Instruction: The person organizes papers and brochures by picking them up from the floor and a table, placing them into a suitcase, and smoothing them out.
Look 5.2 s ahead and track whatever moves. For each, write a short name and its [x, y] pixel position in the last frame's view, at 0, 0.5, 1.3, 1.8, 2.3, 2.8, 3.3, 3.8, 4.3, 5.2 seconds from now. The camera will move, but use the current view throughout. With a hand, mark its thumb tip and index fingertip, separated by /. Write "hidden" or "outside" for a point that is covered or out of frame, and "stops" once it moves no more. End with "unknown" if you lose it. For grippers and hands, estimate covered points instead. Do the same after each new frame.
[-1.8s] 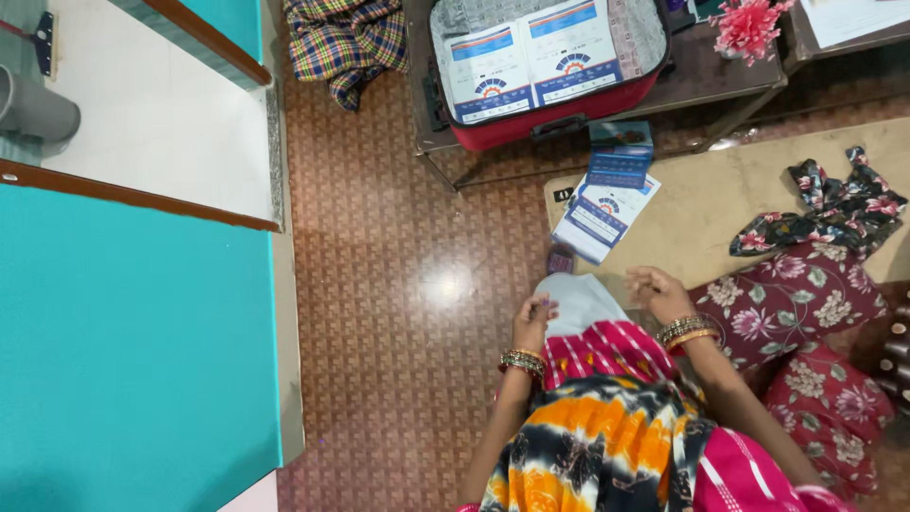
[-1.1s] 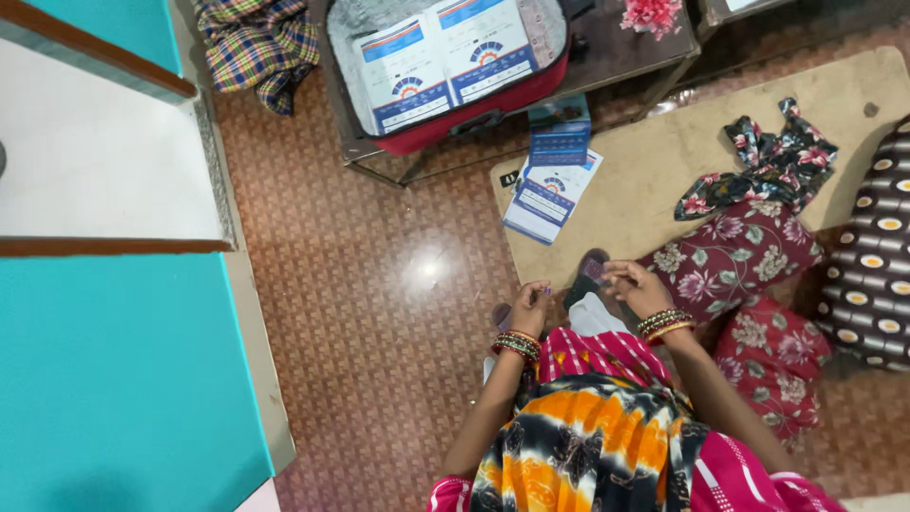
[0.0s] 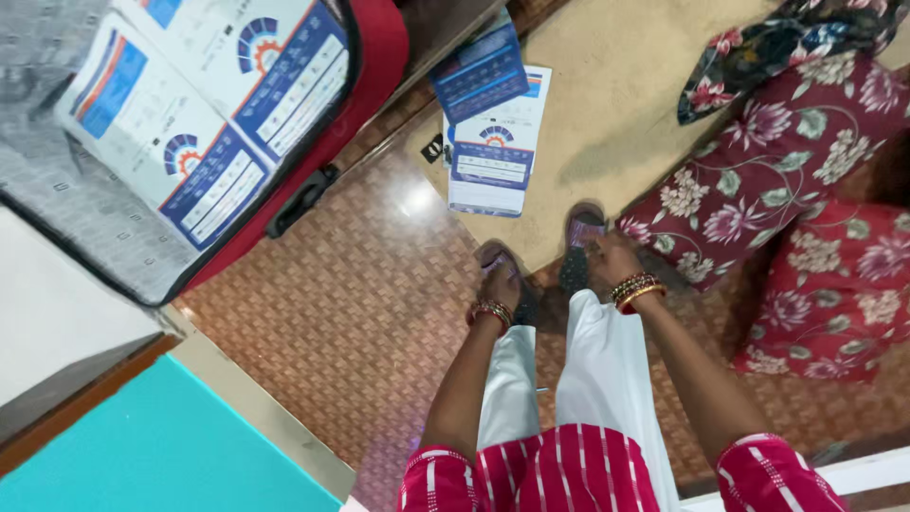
blue and white brochure with gear graphic: [498, 134] [498, 134] [498, 134] [526, 166] [526, 181] [569, 308] outside outside outside outside
left hand: [517, 274]/[510, 261] [506, 245]/[496, 232] [505, 246]/[496, 233] [508, 250]/[499, 237] [493, 260]/[484, 248] [505, 320]/[478, 299] outside outside outside outside
right hand: [588, 252]/[586, 239] [567, 240]/[563, 228] [556, 238]/[548, 225] [553, 210]/[564, 190] [548, 231]/[548, 219] [588, 314]/[580, 293] outside unknown

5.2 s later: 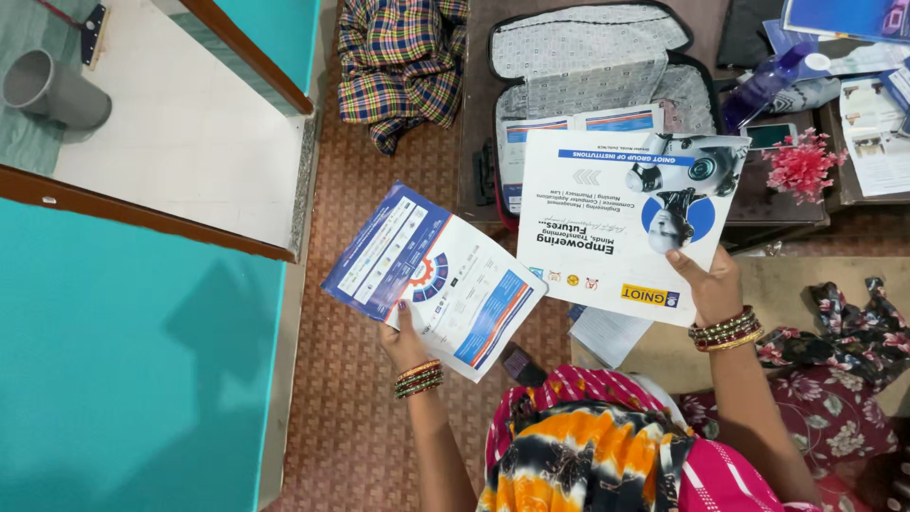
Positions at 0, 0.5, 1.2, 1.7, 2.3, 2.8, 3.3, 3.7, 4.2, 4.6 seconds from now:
blue and white brochure with gear graphic: [434, 282] [441, 249] [428, 119] [449, 162] [456, 193] [465, 205] [475, 216] [482, 221] [516, 218] [532, 223]
white GNIOT Empowering Futures brochure: [626, 225] [605, 205] [525, 155] [546, 191] [627, 203] [614, 207] [620, 216] [609, 216] [624, 203] [624, 203]
left hand: [402, 301]/[403, 296] [411, 272]/[416, 268] [455, 158]/[455, 152] [474, 161]/[478, 160] [455, 171]/[457, 171] [466, 171]/[473, 174] [475, 174]/[479, 178] [477, 179]/[481, 186] [479, 153]/[484, 153] [487, 199]/[484, 200]
right hand: [670, 253]/[675, 237] [623, 220]/[629, 205] [585, 170]/[578, 157] [603, 169]/[599, 166] [637, 186]/[639, 192] [622, 182]/[621, 188] [628, 194]/[636, 201] [624, 204]/[641, 201] [550, 184]/[546, 171] [568, 192]/[568, 192]

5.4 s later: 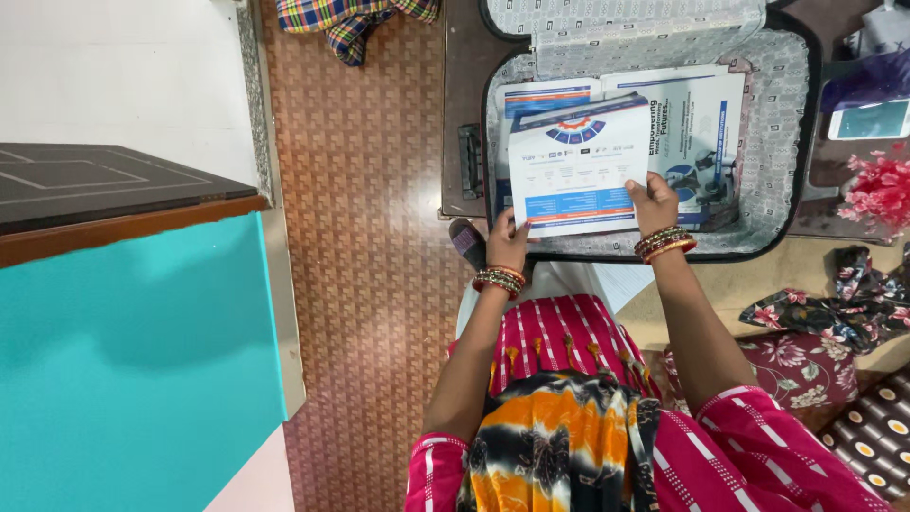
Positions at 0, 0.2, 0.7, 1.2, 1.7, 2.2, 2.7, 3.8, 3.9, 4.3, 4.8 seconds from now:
blue and white brochure with gear graphic: [576, 149] [569, 157] [557, 163] [550, 163] [569, 187] stops
left hand: [530, 221]/[523, 207] [531, 238]/[511, 224] [539, 246]/[517, 226] [541, 251]/[524, 232] [581, 346]/[593, 338] outside outside outside outside outside [732, 468]/[724, 466]
right hand: [627, 185]/[628, 177] [614, 202]/[614, 194] [600, 203]/[601, 196] [589, 228]/[605, 199] [586, 292]/[581, 262] [489, 431]/[489, 407] outside outside outside outside [722, 444]/[722, 428]

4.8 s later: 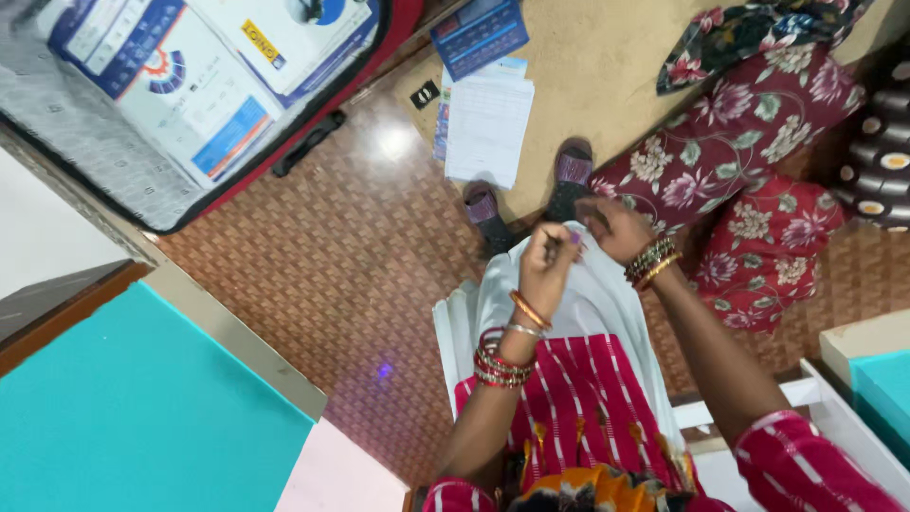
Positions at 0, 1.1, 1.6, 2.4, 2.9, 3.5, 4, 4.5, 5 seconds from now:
white form with printed table: [488, 131] [488, 131] [506, 133] [495, 128] [507, 183] [567, 217] outside outside outside
blue brochure with orange building photo: [444, 117] [444, 117] [444, 117] [457, 134] [455, 161] [482, 236] outside outside outside
left hand: [576, 240]/[569, 242] [488, 188]/[472, 178] [490, 185]/[462, 169] [481, 172]/[453, 158] [514, 235]/[514, 234] [539, 281]/[527, 273] [589, 408]/[578, 370] [391, 405]/[369, 372] [22, 476]/[8, 439]
right hand: [588, 215]/[581, 197] [545, 181]/[546, 162] [542, 182]/[545, 161] [528, 169]/[530, 153] [534, 196]/[535, 185] [596, 227]/[592, 212] outside outside outside

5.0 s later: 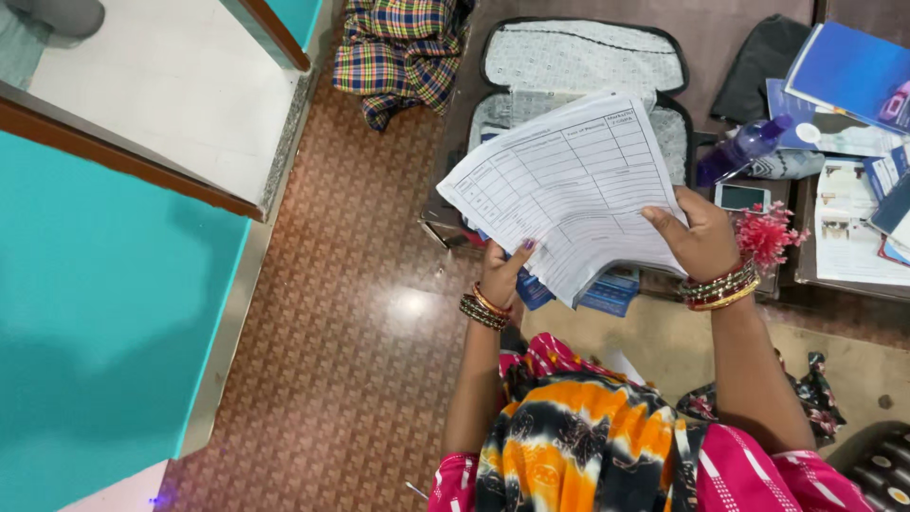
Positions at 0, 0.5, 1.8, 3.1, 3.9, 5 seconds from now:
white form with printed table: [576, 196] [558, 212] [607, 107] [614, 151] stops
white form with lined sections: hidden hidden [515, 125] [549, 127] [593, 102] [586, 68]
blue brochure with orange building photo: [530, 284] [493, 255] [476, 140] [506, 138] [532, 97] [507, 110]
left hand: [530, 243]/[529, 230] [514, 225]/[512, 216] [500, 148]/[498, 141] [524, 143]/[526, 146] [544, 107]/[546, 112] [499, 126]/[504, 132]
right hand: [647, 213]/[648, 196] [601, 208]/[607, 191] [659, 116]/[657, 113] [633, 144]/[628, 141] [625, 113]/[628, 111] [647, 71]/[649, 69]

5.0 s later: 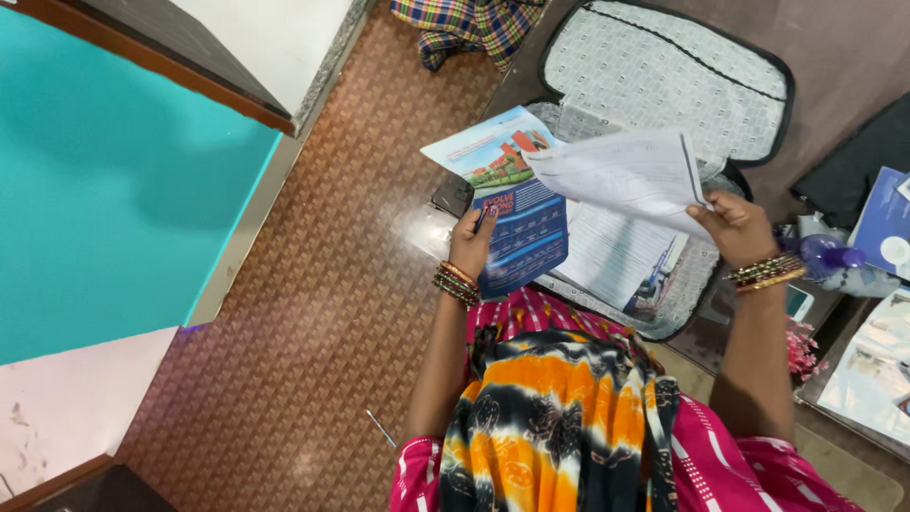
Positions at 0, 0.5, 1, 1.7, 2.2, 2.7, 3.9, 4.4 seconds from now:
white form with lined sections: [628, 174] [603, 240] [615, 213] [721, 208] [693, 210] [647, 213] [610, 208] [592, 232]
blue brochure with orange building photo: [509, 199] [565, 228] [603, 213] [664, 190] [559, 212] [537, 192] [532, 196] [530, 199]
left hand: [494, 212]/[499, 217] [565, 217]/[569, 204] [570, 226]/[561, 225] [593, 260]/[613, 238] [558, 247]/[573, 237] [564, 230]/[566, 224] [534, 217]/[542, 197] [545, 229]/[544, 207]
right hand: [693, 215]/[697, 212] [659, 216]/[632, 219] [614, 213]/[608, 188] [714, 261]/[728, 228] [726, 261]/[737, 232] [704, 248]/[715, 235] [677, 231]/[684, 223] [652, 253]/[656, 236]

